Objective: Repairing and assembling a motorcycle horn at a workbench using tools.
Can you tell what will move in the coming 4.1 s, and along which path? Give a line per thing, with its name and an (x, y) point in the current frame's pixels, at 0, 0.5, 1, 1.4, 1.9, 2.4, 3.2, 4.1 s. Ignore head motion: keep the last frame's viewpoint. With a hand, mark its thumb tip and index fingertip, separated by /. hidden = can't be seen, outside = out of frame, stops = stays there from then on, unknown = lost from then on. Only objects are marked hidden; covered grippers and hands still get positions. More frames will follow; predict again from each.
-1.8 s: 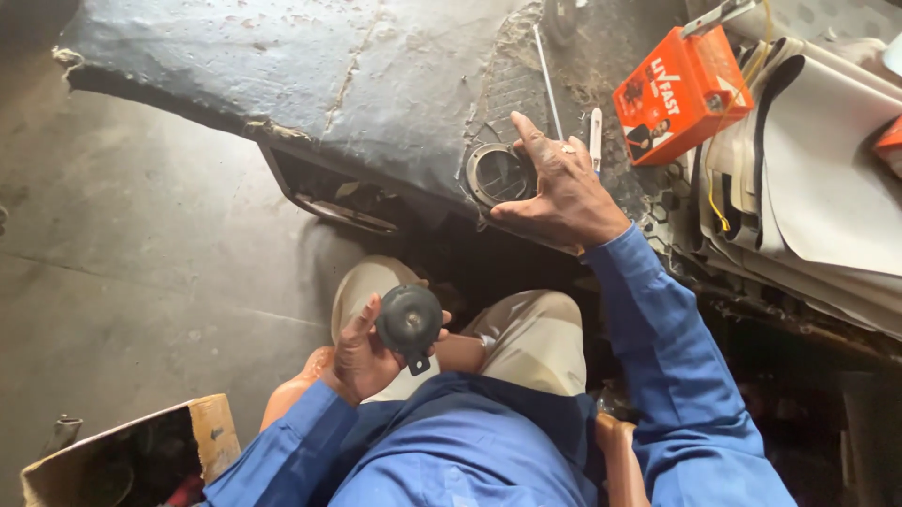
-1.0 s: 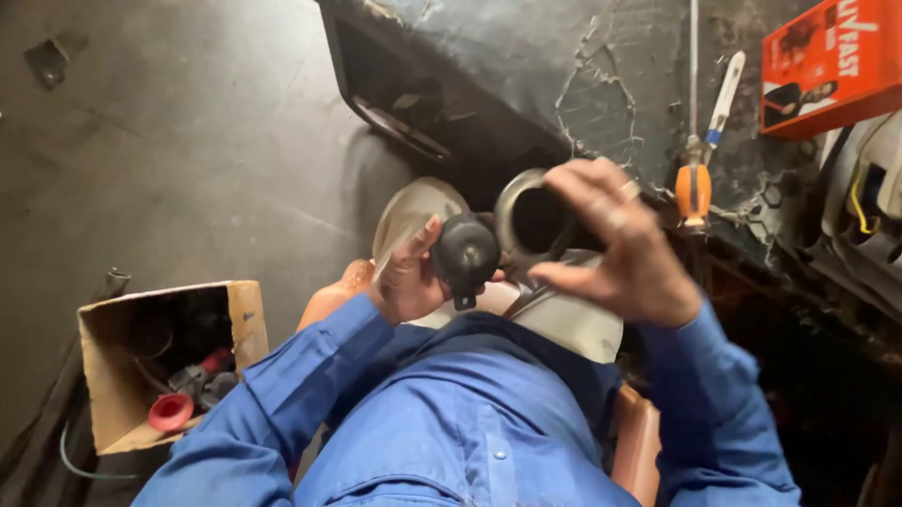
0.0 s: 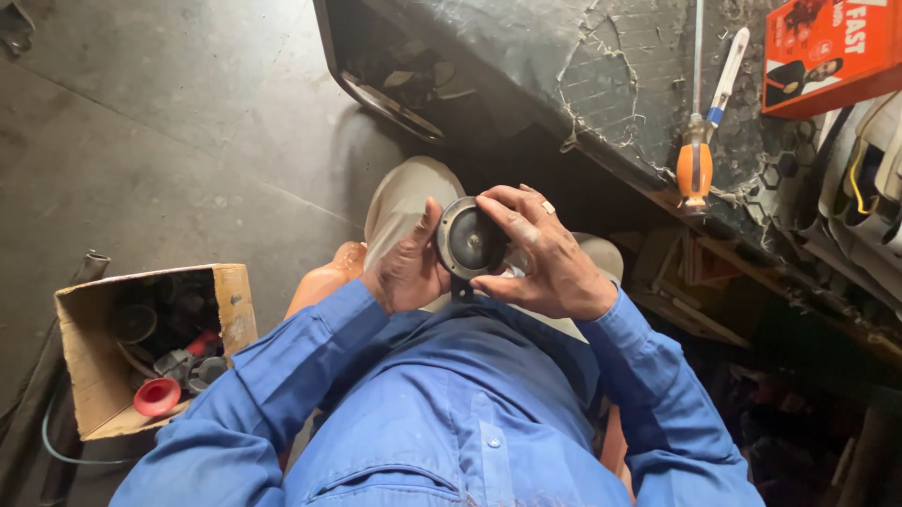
black round horn body: (474, 241) (474, 241) (487, 257) (492, 282) (487, 285) (482, 281) (461, 266) (462, 273)
metal horn ring: (474, 237) (475, 238) (486, 256) (501, 283) (495, 288) (489, 282) (461, 259) (463, 272)
left hand: (427, 202)/(476, 213) (430, 205)/(481, 219) (464, 226)/(504, 221) (500, 306)/(512, 252) (506, 329)/(506, 253) (502, 314)/(496, 250) (479, 262)/(483, 256) (477, 253)/(479, 251)
right hand: (478, 291)/(481, 199) (483, 291)/(480, 204) (503, 236)/(501, 223) (520, 279)/(519, 274) (518, 286)/(510, 285) (509, 279)/(502, 280) (482, 254)/(481, 255) (507, 249)/(503, 247)

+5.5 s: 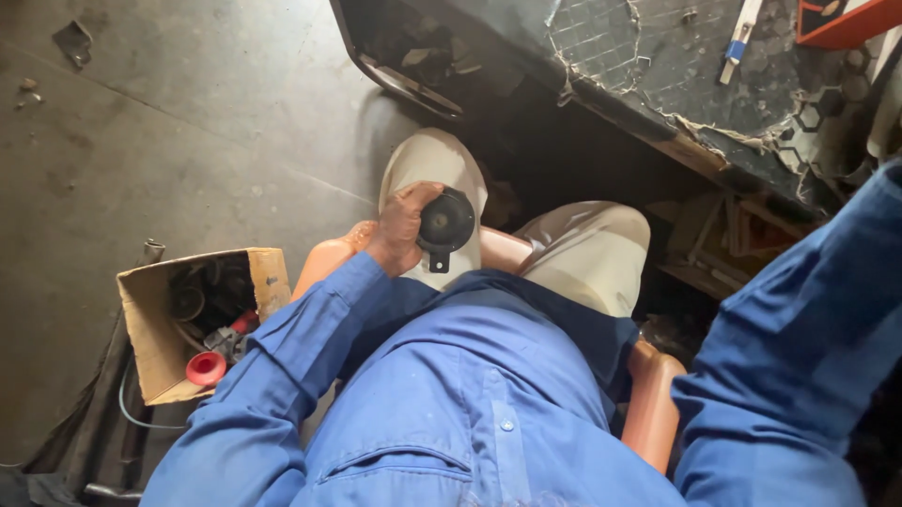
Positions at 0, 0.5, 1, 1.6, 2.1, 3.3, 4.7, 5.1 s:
orange-handled screwdriver: hidden (734, 32) (625, 180) (602, 173) (542, 181) (568, 179) (632, 198) (642, 202)
right hand: (833, 45)/(858, 32) (783, 86)/(793, 72) (634, 173)/(761, 148) (607, 166)/(775, 150) (557, 200)/(673, 123) (582, 193)/(687, 102) (676, 202)/(799, 147) (738, 209)/(829, 159)

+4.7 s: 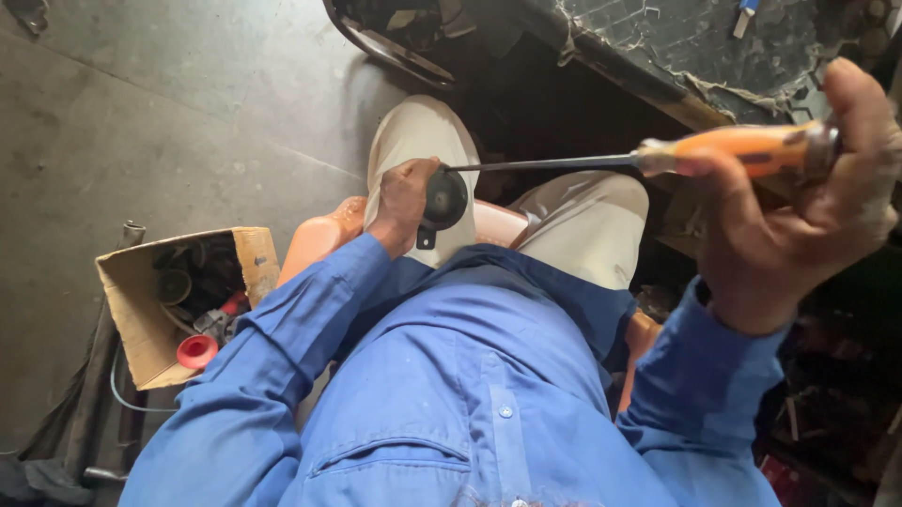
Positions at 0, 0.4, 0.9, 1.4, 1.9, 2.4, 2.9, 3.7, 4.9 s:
black round horn body: (440, 197) (440, 196) (441, 198) (443, 199) (444, 200) (442, 202) (445, 203) (460, 176) (467, 154)
metal horn ring: (440, 196) (440, 195) (441, 196) (443, 197) (444, 199) (442, 201) (445, 201) (460, 175) (467, 153)
orange-handled screwdriver: (641, 159) (652, 164) (654, 178) (660, 192) (665, 202) (659, 210) (669, 206) outside (658, 190)
left hand: (431, 160)/(442, 175) (426, 156)/(445, 171) (447, 183)/(454, 170) (450, 188)/(455, 171) (453, 189)/(459, 173) (451, 192)/(456, 173) (451, 193)/(458, 177) (459, 163)/(468, 149) (440, 153)/(459, 121)
right hand: (690, 162)/(830, 95) (756, 168)/(859, 110) (729, 201)/(839, 146) (741, 212)/(834, 171) (741, 230)/(836, 181) (724, 231)/(828, 189) (719, 233)/(833, 192) outside (656, 94)/(649, 99)

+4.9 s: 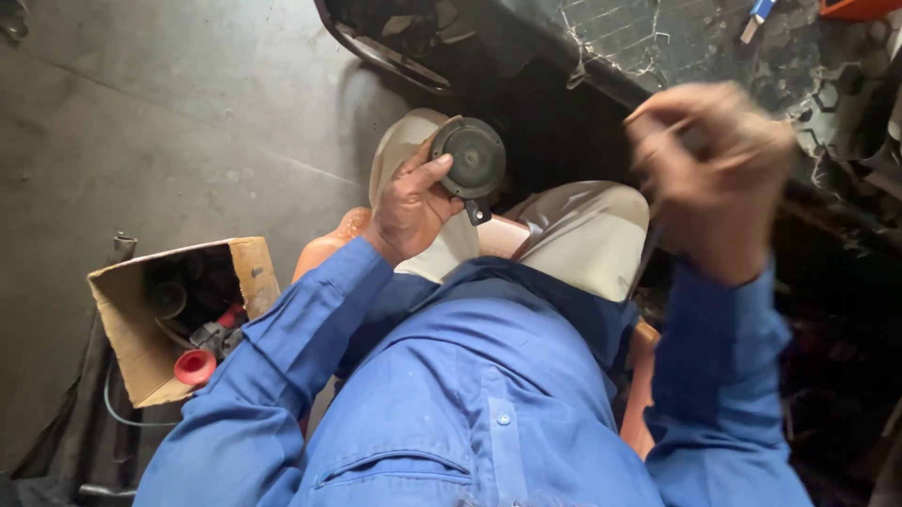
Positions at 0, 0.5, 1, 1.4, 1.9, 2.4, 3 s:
black round horn body: (469, 158) (481, 170) (483, 166) (482, 167) (473, 171) stops
metal horn ring: (469, 156) (481, 169) (483, 165) (481, 166) (473, 170) stops
orange-handled screwdriver: (662, 197) (579, 287) hidden hidden hidden hidden hidden
left hand: (443, 156)/(461, 124) (453, 169)/(472, 125) (463, 176)/(476, 132) (459, 175)/(470, 135) (459, 175)/(463, 138) (471, 186)/(466, 146) (473, 188)/(469, 148)
right hand: (662, 102)/(655, 107) (511, 215)/(507, 209) (490, 220)/(489, 213) (474, 214)/(469, 203) (474, 212)/(476, 206) stops

